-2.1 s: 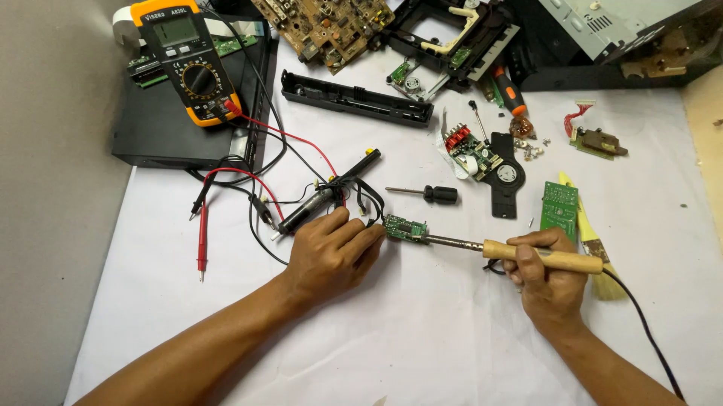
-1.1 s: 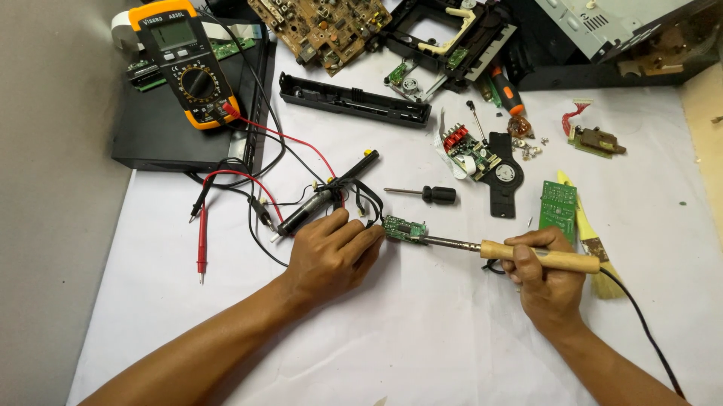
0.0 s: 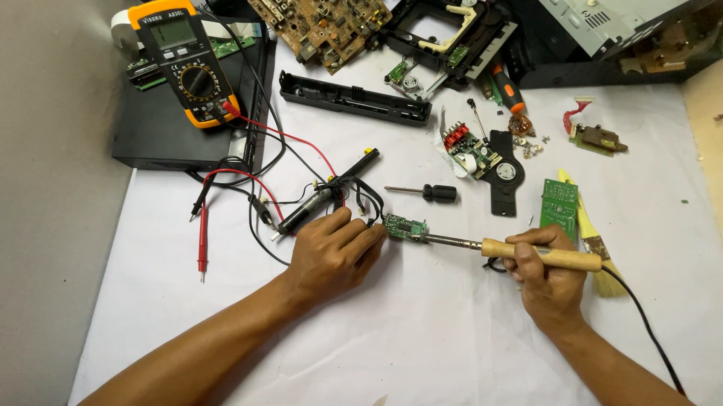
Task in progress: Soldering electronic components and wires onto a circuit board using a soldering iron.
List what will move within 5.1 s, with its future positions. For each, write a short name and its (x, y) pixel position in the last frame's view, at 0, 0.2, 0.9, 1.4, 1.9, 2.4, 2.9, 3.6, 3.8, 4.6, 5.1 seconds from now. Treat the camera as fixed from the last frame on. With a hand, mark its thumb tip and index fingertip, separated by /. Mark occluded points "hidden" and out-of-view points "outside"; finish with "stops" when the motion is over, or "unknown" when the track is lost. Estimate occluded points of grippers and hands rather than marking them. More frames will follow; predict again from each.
right hand: (520, 245)/(516, 246) (520, 244)/(517, 245) (520, 243)/(518, 247) (521, 244)/(518, 246) (520, 244)/(517, 247) (537, 235)/(529, 239) (517, 244)/(513, 242) stops

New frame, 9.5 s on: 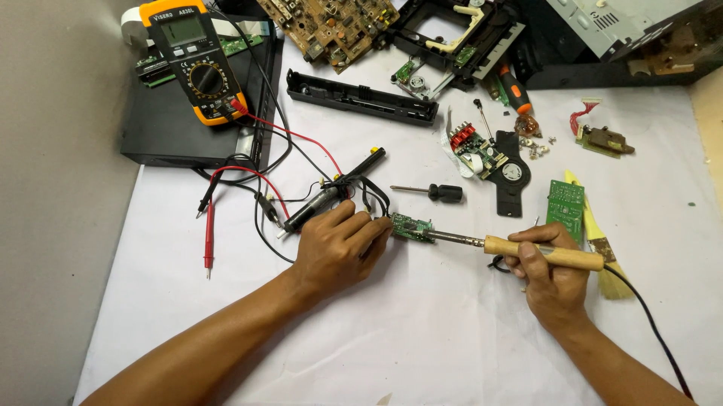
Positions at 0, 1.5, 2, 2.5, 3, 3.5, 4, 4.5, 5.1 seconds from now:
left hand: (390, 222)/(386, 223) (399, 229)/(392, 237) stops

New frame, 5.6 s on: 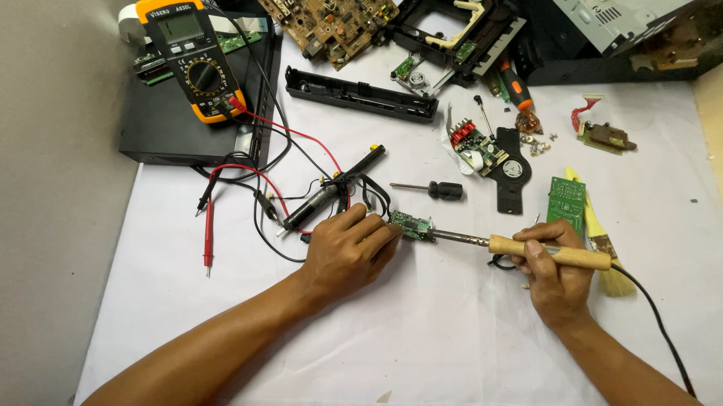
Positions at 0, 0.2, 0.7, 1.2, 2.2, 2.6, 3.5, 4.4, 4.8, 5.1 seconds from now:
wooden-handled soldering iron: (511, 247) (511, 247) (511, 247) (516, 247) (540, 229) (540, 228) (571, 230) stops
left hand: (397, 225)/(391, 234) (398, 226)/(391, 234) (398, 225)/(393, 232) (402, 249)/(397, 251) (403, 238)/(406, 214) (398, 238)/(392, 208) (411, 228)/(394, 210) stops
right hand: (532, 242)/(522, 241) (532, 241)/(521, 240) (532, 242)/(523, 241) (538, 243)/(531, 240) (568, 225)/(555, 231) (568, 223)/(558, 226) (602, 228)/(587, 232) (602, 228)/(587, 230) (600, 228)/(583, 227) (595, 229)/(586, 230)

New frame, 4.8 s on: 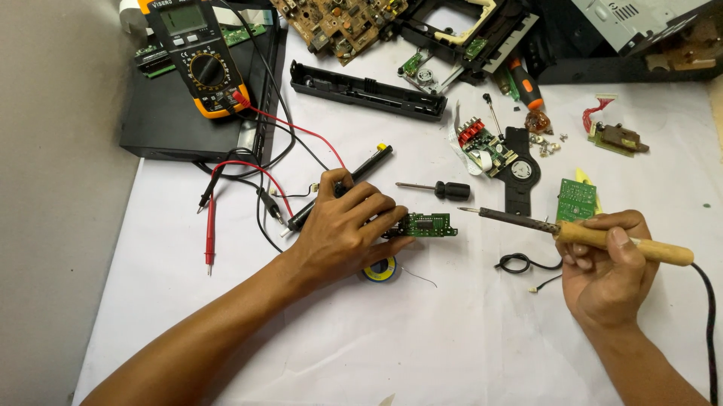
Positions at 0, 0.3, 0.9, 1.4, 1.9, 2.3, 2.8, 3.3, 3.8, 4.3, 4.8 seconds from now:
wooden-handled soldering iron: (578, 235) (578, 235) (573, 233) (576, 225) (633, 186) (483, 194) (517, 192) (502, 199) (482, 195) (571, 225) (698, 179)
small green circuit board with black wires: (427, 224) (426, 225) (416, 225) (414, 225) (423, 231) (432, 229) (453, 225) (444, 232) (430, 229) stops
black and silver tube with yellow tabs: (341, 187) (341, 187) (338, 183) (340, 181) (347, 180) (352, 186) (358, 187) (353, 179) (344, 175) (339, 181) (339, 181)
left hand: (419, 231)/(402, 213) (419, 231)/(402, 212) (411, 220)/(403, 200) (382, 220)/(398, 202) (388, 215)/(381, 219) (398, 232)/(385, 232) (397, 240)/(375, 236) (387, 224)/(380, 227) (383, 232)/(387, 220) (403, 288)/(394, 269) (403, 276)/(398, 272)
right hand: (612, 233)/(593, 232) (606, 234)/(596, 234) (607, 233)/(589, 231) (634, 224)/(597, 218) (528, 255)/(563, 244) (437, 253)/(463, 246) (462, 241)/(488, 248) (453, 247)/(479, 257) (443, 243)/(465, 245) (567, 299)/(573, 235) outside/(710, 177)

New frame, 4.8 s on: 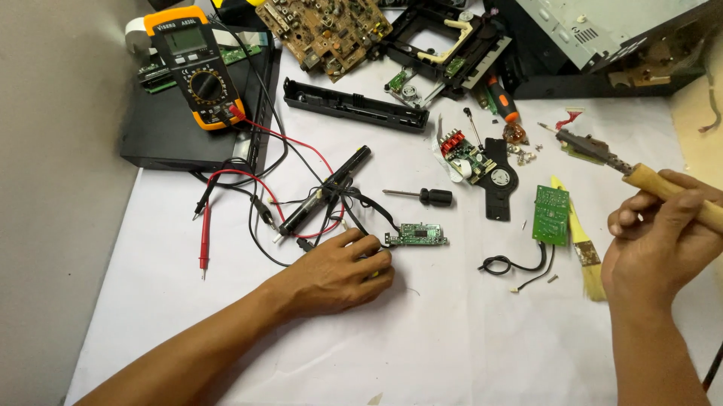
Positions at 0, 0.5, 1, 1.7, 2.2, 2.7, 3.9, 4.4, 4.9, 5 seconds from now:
wooden-handled soldering iron: (653, 183) (632, 175) (627, 184) (631, 186) (629, 185) (628, 186) (626, 188) (646, 177) (682, 178) (656, 182)
small green circuit board with black wires: (419, 235) (419, 235) (418, 234) (443, 260) (443, 262) (443, 261) (410, 237) stops
left hand: (388, 278)/(384, 273) (406, 292)/(379, 273) (401, 237)/(395, 216) (411, 254)/(407, 235) (410, 257)/(406, 238) (410, 255)/(407, 240) (401, 242)/(390, 229) (408, 300)/(402, 284) (386, 277)/(389, 278) (388, 279)/(393, 280)
right hand: (696, 187)/(665, 182) (681, 179)/(647, 172) (659, 193)/(641, 183) (656, 207)/(634, 188) (653, 207)/(631, 185) (653, 207)/(630, 185) (657, 196)/(645, 191) (676, 176)/(669, 182) outside/(711, 186) (694, 176)/(677, 188)

